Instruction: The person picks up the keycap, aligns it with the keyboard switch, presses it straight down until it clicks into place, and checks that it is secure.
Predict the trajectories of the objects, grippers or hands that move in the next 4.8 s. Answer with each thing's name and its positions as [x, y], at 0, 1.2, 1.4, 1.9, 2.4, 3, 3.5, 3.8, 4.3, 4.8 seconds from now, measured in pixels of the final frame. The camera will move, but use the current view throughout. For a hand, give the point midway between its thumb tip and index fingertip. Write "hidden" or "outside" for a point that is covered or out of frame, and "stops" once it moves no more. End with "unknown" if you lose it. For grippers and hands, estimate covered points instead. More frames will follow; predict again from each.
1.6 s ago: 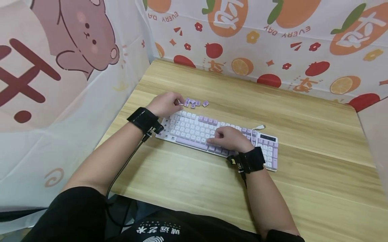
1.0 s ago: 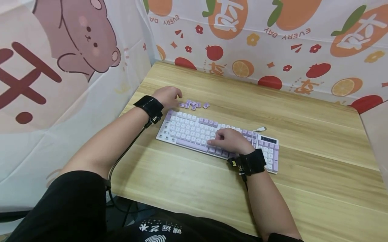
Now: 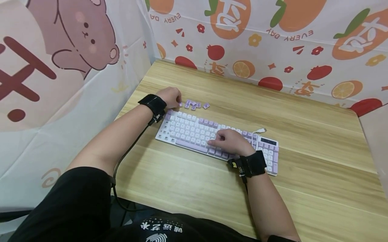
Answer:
purple keycap: [181, 105] [196, 106] [208, 115] [218, 122] [218, 119] [222, 128] [221, 126] [220, 125] [220, 123] [217, 123]
left hand: [169, 105] [191, 108] [200, 116] [209, 121] [208, 117] [214, 119] [215, 123] [213, 124] [208, 119] [211, 124]
right hand: [204, 144] [203, 139] [205, 126] [208, 120] [209, 119] [205, 124] [207, 128] [208, 129] [211, 125] [213, 125]

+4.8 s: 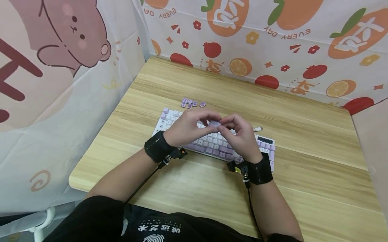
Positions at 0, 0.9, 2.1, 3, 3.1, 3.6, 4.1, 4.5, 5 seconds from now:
purple keycap: [215, 124] [198, 134] [159, 122] stops
left hand: [209, 125] [191, 135] [152, 126] [152, 128] [152, 128] [151, 125] [149, 122] stops
right hand: [210, 126] [194, 136] stops

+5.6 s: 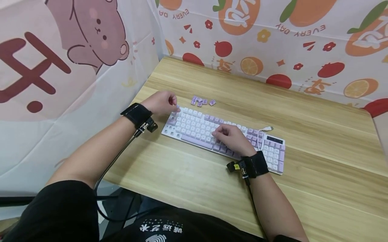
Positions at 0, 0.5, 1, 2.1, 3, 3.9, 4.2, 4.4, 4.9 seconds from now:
long purple keycap: [194, 100] [194, 100] [194, 100] [198, 95] [208, 123] [203, 138] stops
left hand: [166, 108] [180, 98] [188, 98] [188, 97] [197, 122] [194, 127] [195, 130] stops
right hand: [203, 135] [203, 135] [205, 135] [204, 135] [202, 133] [194, 138] stops

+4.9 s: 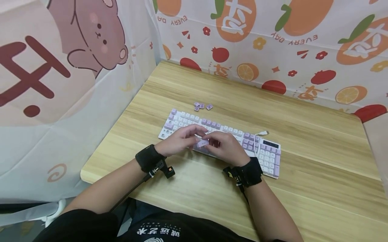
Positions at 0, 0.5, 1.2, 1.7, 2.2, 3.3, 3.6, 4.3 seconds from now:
long purple keycap: [202, 143] [201, 143] [200, 145] [184, 140] [162, 128] [166, 131] stops
left hand: [192, 136] [195, 144] [189, 147] [174, 141] [153, 130] [159, 132] [159, 130] [154, 128]
right hand: [193, 144] [191, 146] [190, 149] stops

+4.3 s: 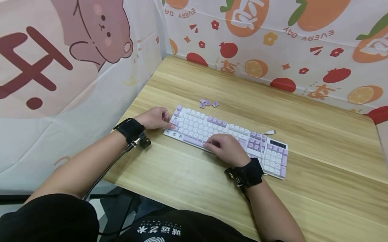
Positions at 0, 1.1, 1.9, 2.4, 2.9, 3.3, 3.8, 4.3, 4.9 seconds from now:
small purple keycap: [202, 101] [202, 101] [203, 102] [203, 102] [203, 104] [203, 102] [197, 98] [185, 111] [167, 129]
left hand: [159, 124] [172, 111] [198, 99] [194, 105] [190, 110] [190, 107] [189, 103] [179, 114] [164, 132]
right hand: [194, 147] [195, 146] [196, 147] [196, 147] [196, 147] [196, 147] [195, 146] [194, 146] [177, 142]

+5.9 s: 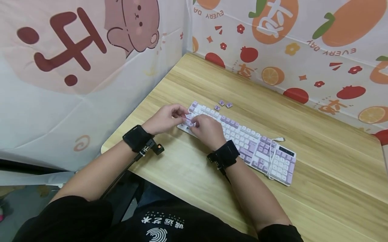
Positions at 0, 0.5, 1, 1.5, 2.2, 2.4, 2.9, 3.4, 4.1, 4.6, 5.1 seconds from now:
small purple keycap: [187, 118] [188, 124] [185, 126] [186, 127] [185, 127] stops
small purple keycap: [229, 105] [229, 105] [229, 105] [229, 105] [229, 105] [229, 105] [228, 103] [228, 105] [228, 109] [231, 116] [233, 120]
left hand: [176, 117] [179, 125] [177, 123] [176, 123] [177, 122] [177, 122] [177, 123] [176, 123] [177, 122] stops
right hand: [181, 125] [179, 129] [178, 128] [182, 127] [185, 125] [192, 116] [216, 104] [219, 111] [217, 108] [220, 115] [225, 121]

